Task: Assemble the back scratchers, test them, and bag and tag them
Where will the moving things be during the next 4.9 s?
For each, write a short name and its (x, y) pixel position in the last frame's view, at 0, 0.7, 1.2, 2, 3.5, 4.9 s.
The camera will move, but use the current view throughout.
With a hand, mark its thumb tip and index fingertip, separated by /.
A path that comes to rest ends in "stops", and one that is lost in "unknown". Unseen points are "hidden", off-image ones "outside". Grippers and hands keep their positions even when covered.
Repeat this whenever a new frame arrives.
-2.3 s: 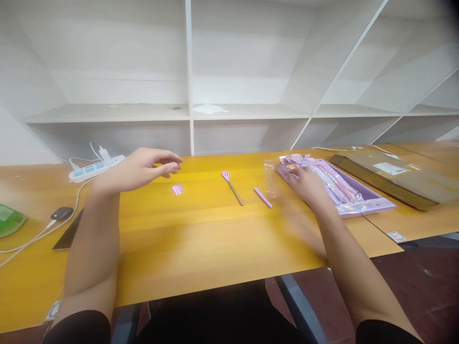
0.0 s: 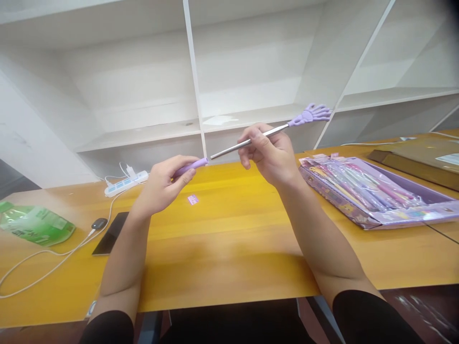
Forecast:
telescopic metal rod with purple claw: (273, 131) (258, 140) (232, 141) (220, 154) (212, 162) (210, 156)
purple handle grip: (191, 166) (192, 166) (179, 162) (185, 166) (181, 171) (168, 163)
left hand: (197, 170)/(203, 164) (195, 167)/(204, 163) (182, 161)/(188, 161) (187, 163)/(189, 168) (190, 170)/(189, 169) (187, 163)/(182, 164)
right hand: (250, 129)/(241, 143) (234, 143)/(224, 151) (271, 113)/(260, 121) (245, 132)/(240, 143) (227, 160)/(221, 160) (225, 153)/(226, 155)

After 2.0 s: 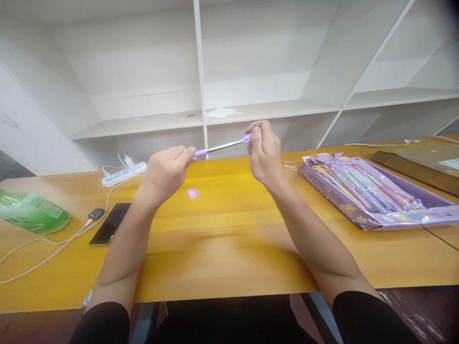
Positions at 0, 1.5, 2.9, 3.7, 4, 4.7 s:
telescopic metal rod with purple claw: (231, 144) (220, 154) (220, 147) (230, 125) (236, 121) (233, 118)
purple handle grip: (194, 156) (185, 160) (178, 153) hidden hidden (95, 135)
left hand: (190, 155)/(192, 161) (194, 162)/(192, 162) (190, 154)/(184, 156) (120, 137)/(118, 142) (125, 135)/(123, 139) (123, 134)/(123, 132)
right hand: (254, 124)/(247, 136) (233, 153)/(226, 153) (231, 146)/(232, 148) (317, 110)/(320, 115) (334, 112)/(327, 111) (335, 110)/(324, 109)

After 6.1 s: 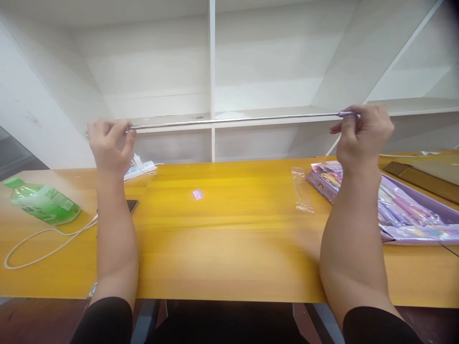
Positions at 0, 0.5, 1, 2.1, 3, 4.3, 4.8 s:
telescopic metal rod with purple claw: (242, 119) (250, 119) (225, 140) (220, 155) (220, 154) (242, 118) (259, 107)
purple handle grip: (112, 131) (121, 134) (159, 146) (170, 153) (162, 149) (78, 130) (70, 129)
left hand: (133, 130)/(132, 127) (150, 135)/(153, 133) (187, 146)/(191, 141) (207, 156)/(212, 154) (205, 153)/(205, 153) (113, 132)/(113, 131) (114, 128)/(110, 121)
right hand: (350, 117)/(336, 117) (346, 111)/(332, 108) (260, 139)/(247, 135) (237, 159)/(224, 157) (233, 153)/(230, 157) (361, 104)/(363, 109) (410, 96)/(393, 89)

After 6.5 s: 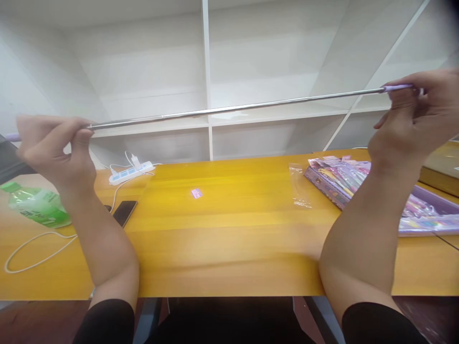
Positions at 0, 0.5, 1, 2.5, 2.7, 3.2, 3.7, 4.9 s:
telescopic metal rod with purple claw: (247, 106) (248, 110) (249, 115) (217, 158) (217, 157) (219, 157) (220, 157) (221, 147)
purple handle grip: (41, 134) (67, 138) (95, 142) (164, 159) (164, 159) (164, 158) (164, 159) (136, 147)

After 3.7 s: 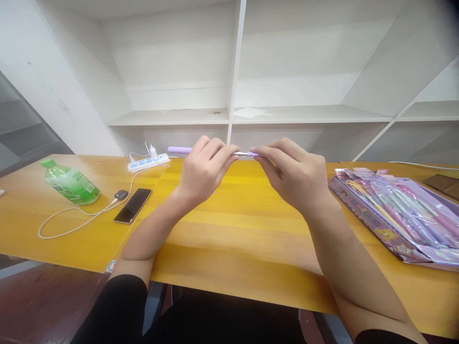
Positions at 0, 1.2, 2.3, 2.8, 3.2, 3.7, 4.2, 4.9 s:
telescopic metal rod with purple claw: (245, 154) (249, 143) (295, 112) (297, 108) (295, 108) (288, 112) (295, 111) (259, 136)
purple handle grip: (188, 150) (164, 135) (104, 121) (107, 119) (105, 118) (114, 120) (117, 121) (170, 146)
left hand: (237, 156)/(238, 151) (213, 139)/(211, 138) (140, 119)/(139, 117) (143, 121)/(140, 118) (142, 118)/(141, 117) (151, 117)/(150, 118) (157, 118)/(155, 118) (215, 137)/(217, 142)
right hand: (259, 156)/(250, 151) (275, 143)/(268, 144) unknown

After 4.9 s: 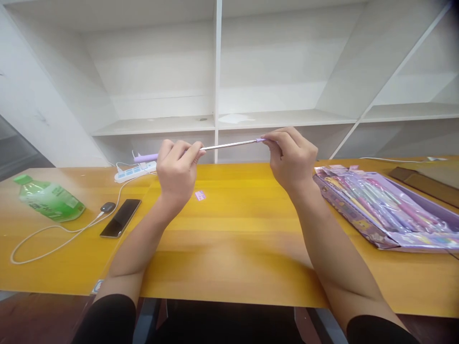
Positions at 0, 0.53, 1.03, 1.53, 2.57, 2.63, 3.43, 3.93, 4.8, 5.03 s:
telescopic metal rod with purple claw: (240, 143) (222, 161) (222, 158) (211, 153) (237, 163) (236, 160) (217, 124) (209, 149) (214, 155) (218, 152)
purple handle grip: (155, 157) (174, 159) (202, 191) (194, 185) (216, 195) (216, 193) (229, 162) (242, 169) (253, 170) (256, 166)
clear plastic bag: (305, 194) (305, 194) hidden hidden (190, 131) (190, 138) (173, 143) (153, 142) (171, 137) (170, 134)
left hand: (198, 145)/(202, 150) (216, 162)/(217, 163) (215, 177)/(210, 182) (208, 170)/(207, 163) (241, 173)/(239, 183) (238, 168)/(237, 178) (199, 138)/(202, 141) (172, 129)/(172, 127) (179, 131)/(184, 133) (177, 129)/(184, 132)
right hand: (268, 137)/(260, 140) (232, 160)/(228, 165) (264, 147)/(262, 142) unknown

